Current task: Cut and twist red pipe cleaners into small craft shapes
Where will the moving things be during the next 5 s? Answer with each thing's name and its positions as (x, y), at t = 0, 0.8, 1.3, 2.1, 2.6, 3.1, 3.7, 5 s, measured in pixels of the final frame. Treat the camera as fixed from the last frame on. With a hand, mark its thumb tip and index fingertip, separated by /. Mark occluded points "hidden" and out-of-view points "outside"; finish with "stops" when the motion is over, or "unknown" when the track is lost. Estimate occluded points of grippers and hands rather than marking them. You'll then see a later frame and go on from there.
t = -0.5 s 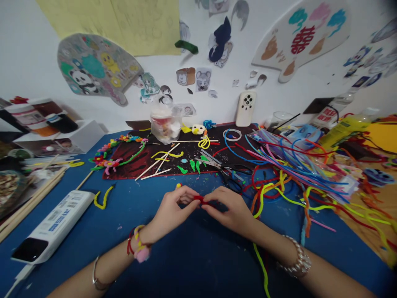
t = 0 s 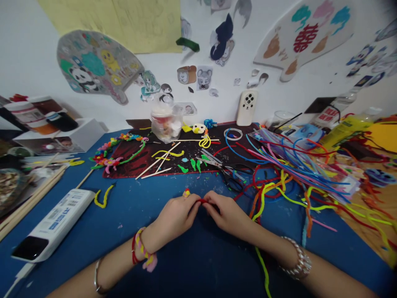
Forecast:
short folded red pipe cleaner: (202, 200) (203, 209) (205, 208) (205, 217) (205, 212) (204, 206) (203, 203) (204, 216)
left hand: (197, 205)/(202, 201) (196, 211)/(197, 213) (200, 212)/(201, 211) (197, 217)/(195, 219) (197, 214)/(202, 213) (200, 209)/(202, 208) (202, 202)/(202, 199) (200, 213)/(202, 216)
right hand: (206, 205)/(205, 207) (205, 211)/(208, 215) (208, 211)/(217, 220) (210, 219)/(219, 226) (207, 213)/(215, 223) (208, 208)/(203, 208) (205, 205)/(205, 213) (209, 224)/(205, 225)

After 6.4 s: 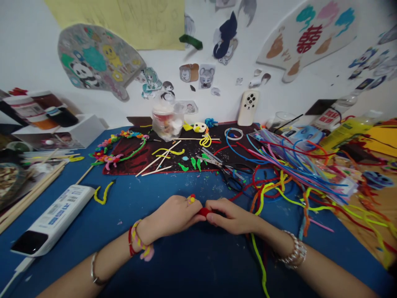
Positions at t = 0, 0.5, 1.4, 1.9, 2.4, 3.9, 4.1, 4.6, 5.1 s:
short folded red pipe cleaner: (204, 213) (204, 221) (203, 219) (202, 216) (203, 212) (205, 209) (205, 210) (204, 211) (205, 215)
left hand: (204, 217)/(196, 216) (202, 228)/(191, 225) (198, 218)/(195, 216) (196, 214)/(195, 212) (197, 210)/(196, 209) (206, 206)/(201, 215) (205, 205)/(200, 215) (205, 207)/(200, 218) (206, 212)/(199, 223)
right hand: (207, 216)/(211, 224) (207, 227)/(212, 227) (207, 226)/(215, 230) (206, 224)/(214, 238) (203, 221)/(215, 240) (206, 211)/(208, 219) (206, 212)/(208, 219) (205, 213)/(214, 222) (207, 214)/(216, 227)

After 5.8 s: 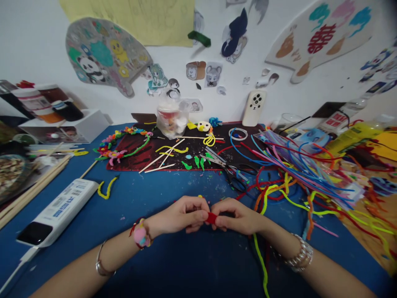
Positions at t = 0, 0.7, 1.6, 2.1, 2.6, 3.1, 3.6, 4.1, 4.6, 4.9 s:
short folded red pipe cleaner: (212, 218) (209, 209) (212, 222) (209, 205) (209, 207) (210, 208) (210, 215) (210, 213) (209, 201) (209, 202)
left hand: (209, 214)/(205, 220) (206, 208)/(206, 210) (207, 218)/(207, 220) (203, 199)/(207, 198) (207, 202)/(206, 202) (208, 208)/(206, 207) (208, 212)/(206, 213) (209, 213)/(207, 213) (207, 204)/(206, 203) (206, 205)/(204, 204)
right hand: (215, 223)/(212, 230) (212, 214)/(210, 220) (217, 223)/(213, 223) (216, 209)/(212, 205) (214, 214)/(207, 208) (216, 211)/(212, 210) (216, 219)/(212, 218) (216, 215)/(212, 215) (216, 202)/(214, 203) (214, 202)/(213, 203)

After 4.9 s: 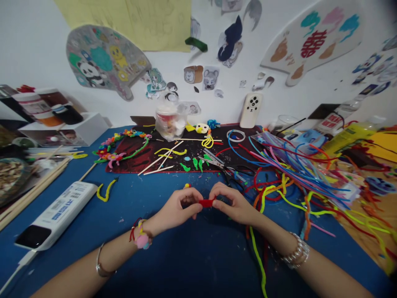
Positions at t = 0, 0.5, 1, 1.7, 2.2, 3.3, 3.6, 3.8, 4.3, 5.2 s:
short folded red pipe cleaner: (207, 203) (203, 209) (206, 207) (206, 210) (208, 212) (211, 225) (214, 233) (212, 227) (209, 212) (211, 221)
left hand: (204, 206)/(202, 205) (197, 212)/(197, 211) (207, 211)/(203, 216) (210, 214)/(208, 218) (209, 216)/(204, 225) (210, 226)/(206, 234) (215, 237)/(209, 247) (212, 234)/(203, 242) (208, 214)/(205, 223) (207, 221)/(206, 234)
right hand: (212, 203)/(211, 204) (208, 209)/(207, 209) (209, 208)/(208, 209) (209, 213)/(211, 215) (211, 215)/(213, 223) (216, 230)/(217, 236) (218, 236)/(217, 237) (215, 230)/(215, 233) (211, 215)/(213, 222) (218, 223)/(214, 234)

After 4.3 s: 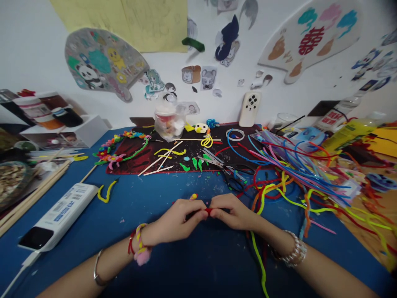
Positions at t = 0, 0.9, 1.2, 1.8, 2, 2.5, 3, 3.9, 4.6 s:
short folded red pipe cleaner: (208, 211) (210, 220) (209, 223) (207, 222) (207, 217) (206, 217) (205, 215) (205, 215) (203, 212)
left hand: (206, 213)/(204, 222) (206, 221)/(205, 233) (207, 223)/(205, 235) (203, 222)/(201, 232) (203, 224)/(204, 221) (204, 222)/(199, 222) (206, 219)/(204, 225) (203, 218)/(201, 223) (202, 216)/(201, 220)
right hand: (210, 215)/(213, 221) (217, 222)/(213, 233) (216, 223)/(211, 233) (216, 224)/(213, 237) (215, 218)/(215, 231) (212, 219)/(212, 231) (212, 218)/(212, 231) (211, 216)/(214, 230) (210, 213)/(215, 226)

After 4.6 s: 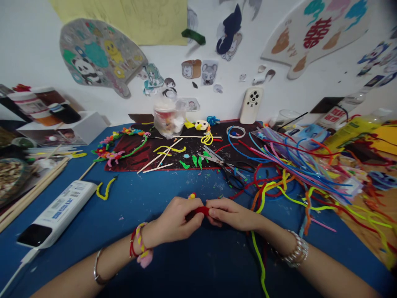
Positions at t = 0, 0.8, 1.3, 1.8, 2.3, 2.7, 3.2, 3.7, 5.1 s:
short folded red pipe cleaner: (203, 210) (205, 208) (204, 205) (203, 201) (202, 203) (202, 207) (203, 195) (203, 196) (205, 205)
left hand: (201, 213)/(200, 217) (201, 211)/(204, 207) (198, 198)/(195, 203) (203, 202)/(196, 209) (205, 206)/(203, 213) (200, 208)/(199, 216) (202, 199)/(201, 200) (202, 196)/(202, 195) (202, 206)/(203, 206)
right hand: (210, 211)/(214, 224) (210, 206)/(214, 221) (209, 205)/(213, 220) (208, 205)/(208, 217) (207, 207)/(205, 217) (207, 208)/(202, 213) (207, 200)/(203, 200) (210, 200)/(204, 196) (206, 205)/(209, 213)

